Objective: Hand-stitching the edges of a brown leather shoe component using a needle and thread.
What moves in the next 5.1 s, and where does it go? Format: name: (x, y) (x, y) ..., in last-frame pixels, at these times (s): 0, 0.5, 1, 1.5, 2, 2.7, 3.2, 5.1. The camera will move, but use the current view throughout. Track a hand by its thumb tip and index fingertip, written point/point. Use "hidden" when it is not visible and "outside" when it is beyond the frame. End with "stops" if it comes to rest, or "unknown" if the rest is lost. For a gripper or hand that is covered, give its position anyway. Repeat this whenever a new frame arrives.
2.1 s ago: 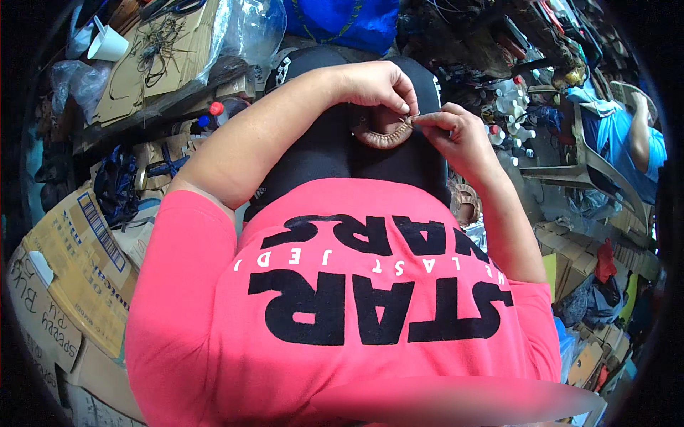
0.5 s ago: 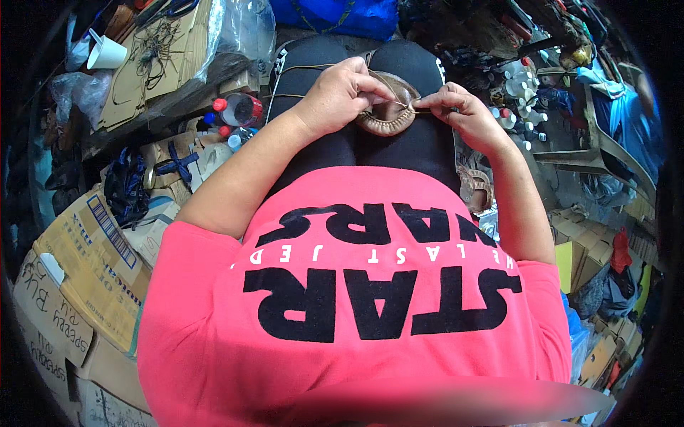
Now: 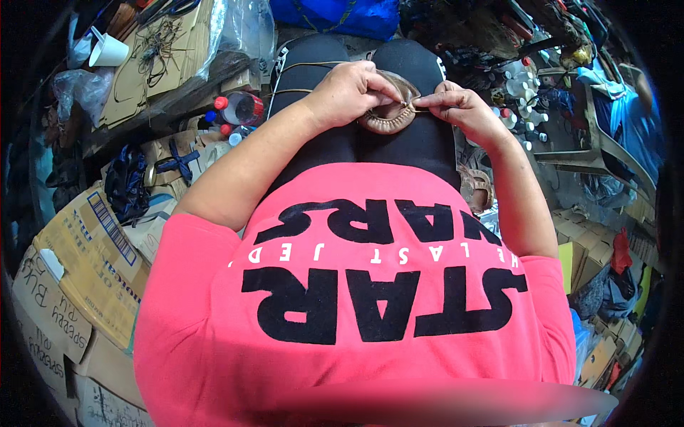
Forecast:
brown leather shoe upper: (389, 111) (392, 111) (391, 108) (395, 113) (386, 115) (383, 97) (383, 97) (379, 125)
tan stitching thread: (306, 64) (318, 56) (407, 99) (427, 99) (341, 51) (400, 91) (400, 90) (423, 124)
left hand: (387, 101)/(398, 97) (388, 103)/(393, 96) (385, 98)/(381, 93) (397, 100)/(397, 96) (385, 103)/(388, 98) (231, 32)/(242, 36) (174, 67)/(169, 62) (394, 115)/(409, 113)
right hand: (434, 115)/(416, 102) (421, 111)/(411, 95) (431, 104)/(431, 101) (465, 98)/(468, 99) (420, 108)/(425, 102) (534, 84)/(524, 80) (509, 147)/(507, 138) (428, 116)/(419, 114)

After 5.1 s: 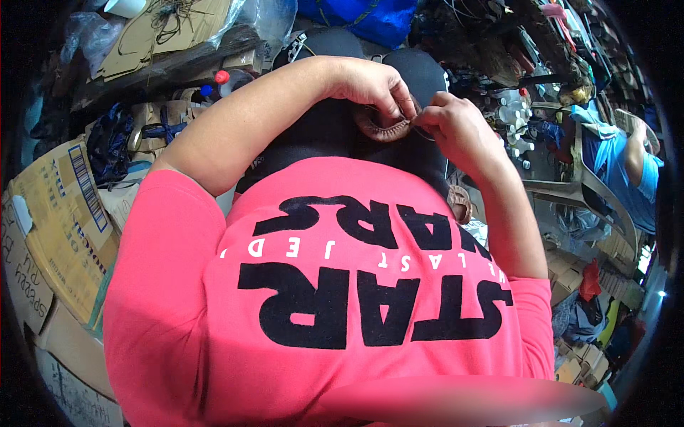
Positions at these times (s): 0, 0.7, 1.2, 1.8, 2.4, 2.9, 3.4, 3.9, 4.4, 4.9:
brown leather shoe upper: (383, 124) (391, 106) (391, 106) (391, 106) (395, 106) (396, 110) (428, 112) (431, 105) (411, 85) (423, 83)
tan stitching thread: (420, 132) (400, 110) (381, 82) (402, 105) (398, 84) (327, 47) stops
left hand: (396, 118)/(410, 119) (368, 105)/(373, 87) (358, 28)/(364, 33) (338, 8)/(331, 38) (362, 120)/(374, 101) (373, 130)/(379, 112) (397, 133)/(402, 111) (392, 121)/(401, 99) (384, 123)/(389, 105) (399, 118)/(400, 103)
right hand: (429, 125)/(420, 122) (440, 112)/(435, 114) (425, 130)/(430, 124) (489, 110)/(481, 140) (432, 97)/(429, 85) (405, 108)/(415, 106) (437, 113)/(446, 120) (438, 110)/(441, 117) (615, 154)/(613, 124) (654, 190)/(656, 163)

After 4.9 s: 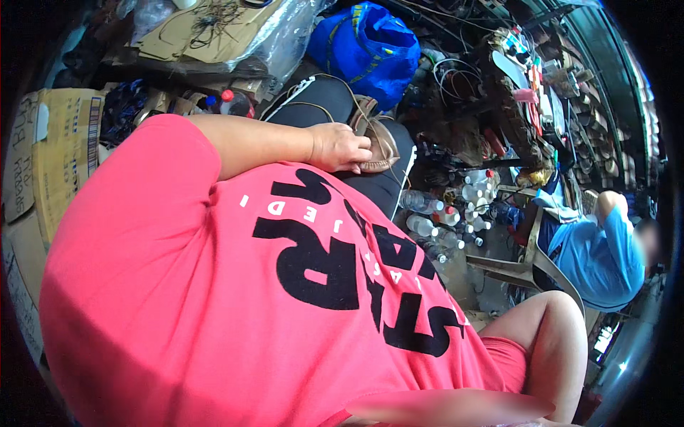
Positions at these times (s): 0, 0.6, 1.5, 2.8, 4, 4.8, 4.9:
brown leather shoe upper: (376, 144) (376, 144) (360, 154) (362, 147) (372, 141) stops
tan stitching thread: (357, 105) (357, 105) (383, 167) (380, 157) (371, 144) stops
left hand: (355, 171)/(359, 159) (355, 171)/(358, 159) (385, 156)/(383, 153) (380, 152)/(385, 157) (353, 144)/(361, 141) (356, 151)/(362, 150) (358, 147)/(367, 148)
right hand: (596, 253)/(602, 228) (632, 286)/(642, 252) (389, 175)/(394, 185) (392, 174)/(390, 163) (382, 184)/(380, 167) (382, 183)/(381, 169) (387, 181)/(382, 167)

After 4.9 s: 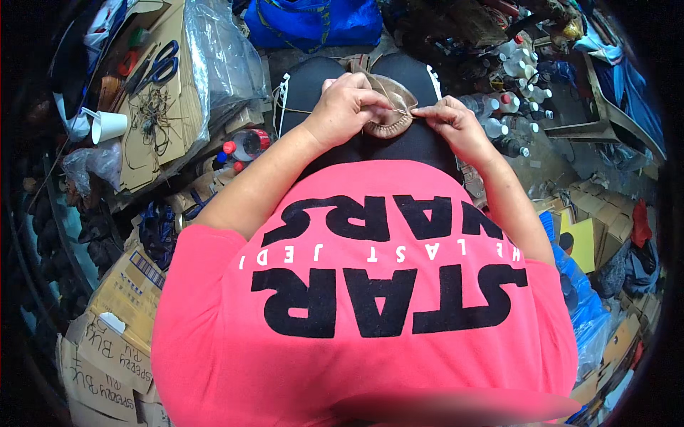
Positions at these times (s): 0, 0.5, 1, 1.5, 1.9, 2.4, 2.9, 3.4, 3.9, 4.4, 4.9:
brown leather shoe upper: (392, 107) (391, 108) (391, 112) (392, 108) (392, 110) (392, 110) (393, 107) (395, 113) (389, 117) (393, 122) (389, 130)
tan stitching thread: (391, 100) (397, 106) (402, 108) (400, 108) (402, 110) (403, 109) (403, 107) (404, 101) (408, 109) (425, 113) (438, 108)
left hand: (379, 111)/(388, 106) (378, 108)/(388, 105) (385, 111)/(392, 106) (376, 116)/(388, 111) (378, 112)/(389, 106) (369, 112)/(389, 108) (384, 112)/(391, 100) (393, 108)/(393, 99) (381, 110)/(383, 103) (396, 112)/(398, 107) (420, 112)/(400, 114)
right hand: (430, 122)/(416, 112) (430, 119)/(415, 111) (428, 121)/(412, 110) (425, 125)/(413, 111) (424, 123)/(413, 109) (426, 123)/(414, 110) (423, 119)/(414, 105) (417, 111)/(410, 101) (429, 115)/(433, 113) (452, 128)/(452, 120) (468, 101)/(471, 101)

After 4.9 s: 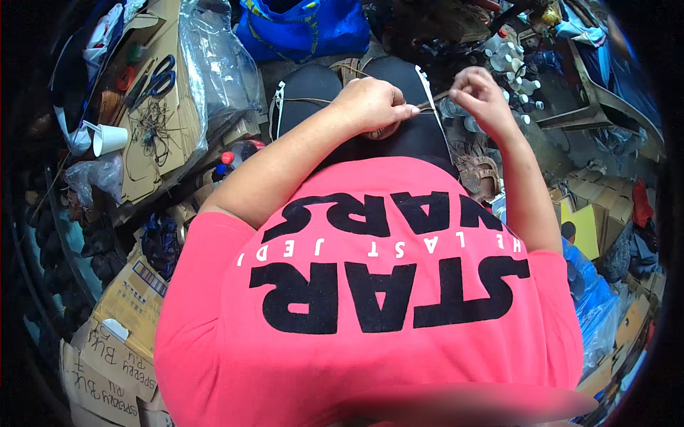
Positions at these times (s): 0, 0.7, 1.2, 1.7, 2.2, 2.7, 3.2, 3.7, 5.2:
brown leather shoe upper: (381, 130) (372, 109) (372, 109) (372, 109) (375, 120) (374, 120) (375, 125) (374, 125) (369, 106)
tan stitching thread: (426, 106) (383, 110) (365, 134) (377, 101) (398, 112) (382, 113) (361, 124) (356, 120) (279, 111)
left hand: (409, 111)/(390, 114) (306, 114)/(310, 111) (312, 94)/(321, 113) unknown
right hand: (455, 96)/(458, 96) (466, 119)/(463, 116) (520, 77)/(508, 93) (567, 177)/(571, 177) (421, 101)/(415, 95) (412, 115)/(406, 108) (421, 118)/(406, 113) (406, 120)/(397, 115) (464, 96)/(460, 74)

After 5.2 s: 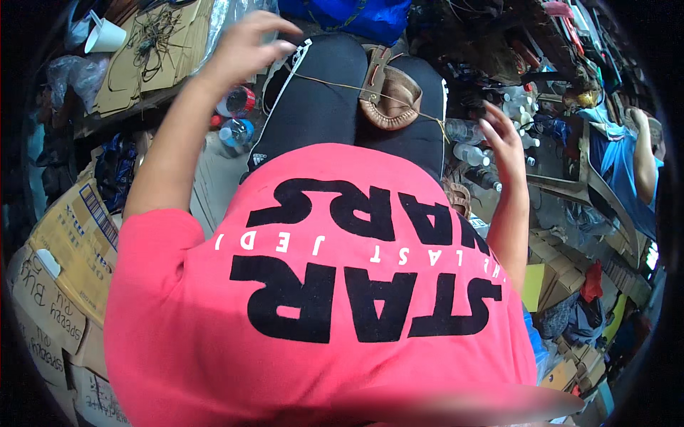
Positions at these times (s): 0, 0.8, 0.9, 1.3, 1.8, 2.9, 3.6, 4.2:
brown leather shoe upper: (389, 98) (405, 93) (406, 94) (397, 104) (392, 100) (389, 114) stops
tan stitching thread: (370, 92) (370, 92) (370, 92) (370, 92) (363, 71) (424, 126) (413, 113) (412, 117)
left hand: (296, 51)/(302, 35) (378, 127)/(385, 113) (379, 130)/(387, 116) (373, 132)/(376, 118) (317, 20)/(328, 21) (416, 107)/(417, 106) (410, 105)/(418, 110) (407, 105)/(417, 110)
right hand: (477, 127)/(482, 107) (421, 125)/(426, 131) (421, 125)/(427, 129) (412, 111)/(423, 108) (423, 121)/(440, 128) (443, 131)/(434, 121) (435, 134)/(428, 120) (429, 141)/(424, 126)

